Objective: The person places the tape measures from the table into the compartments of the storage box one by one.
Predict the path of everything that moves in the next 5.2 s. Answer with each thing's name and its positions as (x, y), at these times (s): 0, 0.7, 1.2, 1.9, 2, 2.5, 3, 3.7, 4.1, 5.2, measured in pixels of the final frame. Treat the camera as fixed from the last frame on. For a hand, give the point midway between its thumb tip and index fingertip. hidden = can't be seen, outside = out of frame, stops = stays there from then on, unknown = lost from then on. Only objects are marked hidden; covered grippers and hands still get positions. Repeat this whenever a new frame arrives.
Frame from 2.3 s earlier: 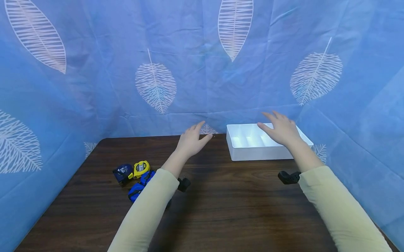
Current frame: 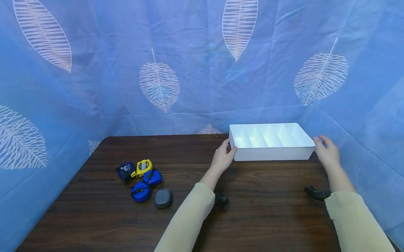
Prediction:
white compartment storage box: (270, 142) (271, 142) (271, 142) (271, 142) (271, 143) (270, 144) (269, 145) (266, 146) (265, 148) (260, 152)
left hand: (237, 142) (242, 142) (242, 144) (242, 145) (242, 145) (240, 145) (238, 146) (234, 146) (233, 148) (227, 153)
right hand: (325, 136) (319, 141) (317, 140) (317, 140) (317, 140) (316, 142) (315, 144) (312, 147) (312, 148) (306, 149)

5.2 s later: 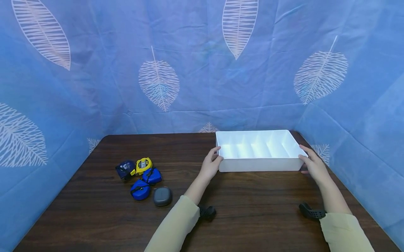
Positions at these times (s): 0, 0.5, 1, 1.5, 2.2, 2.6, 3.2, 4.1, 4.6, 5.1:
white compartment storage box: (259, 150) (256, 153) (254, 156) (252, 159) (249, 162) (245, 164) (240, 167) (232, 169) stops
left hand: (226, 151) (223, 153) (220, 156) (218, 161) (212, 164) (208, 166) (202, 169) (194, 173) stops
right hand: (305, 148) (302, 151) (299, 153) (298, 155) (295, 159) (293, 160) (288, 163) (282, 165) stops

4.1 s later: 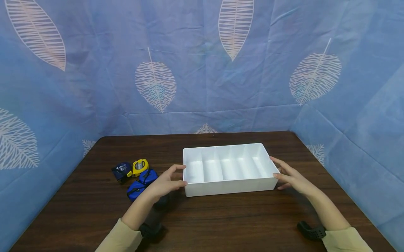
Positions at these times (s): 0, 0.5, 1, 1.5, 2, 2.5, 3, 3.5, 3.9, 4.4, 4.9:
left hand: (191, 174) (191, 174) (191, 174) (191, 175) (188, 172) (179, 165) (171, 161) (164, 159) unknown

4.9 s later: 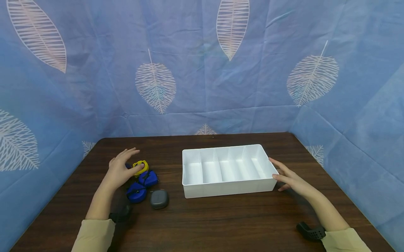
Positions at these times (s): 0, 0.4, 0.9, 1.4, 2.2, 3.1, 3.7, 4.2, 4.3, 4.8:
left hand: (146, 158) (141, 160) (137, 162) (133, 163) (128, 167) (126, 170) stops

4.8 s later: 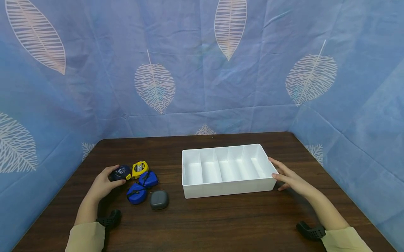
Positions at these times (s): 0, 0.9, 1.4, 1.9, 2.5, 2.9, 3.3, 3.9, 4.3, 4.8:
dark navy 5m tape measure: (121, 173) (119, 171) (118, 168) (119, 166) (121, 160) (125, 158) (127, 155) (131, 153) (134, 152) (137, 151)
left hand: (127, 173) (124, 169) (124, 166) (123, 164) (126, 158) (129, 156) (132, 154) (136, 152) (138, 151) (142, 150)

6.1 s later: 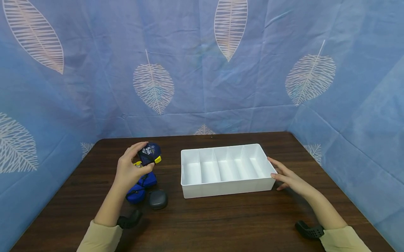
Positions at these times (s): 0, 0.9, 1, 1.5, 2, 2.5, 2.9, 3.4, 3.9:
dark navy 5m tape measure: (150, 154) (163, 155) (164, 155) (171, 155) (176, 157) (182, 161) (185, 165) (188, 168) (190, 171)
left hand: (155, 153) (168, 154) (169, 154) (177, 154) (182, 156) (188, 162) (192, 165) (195, 167) (197, 170)

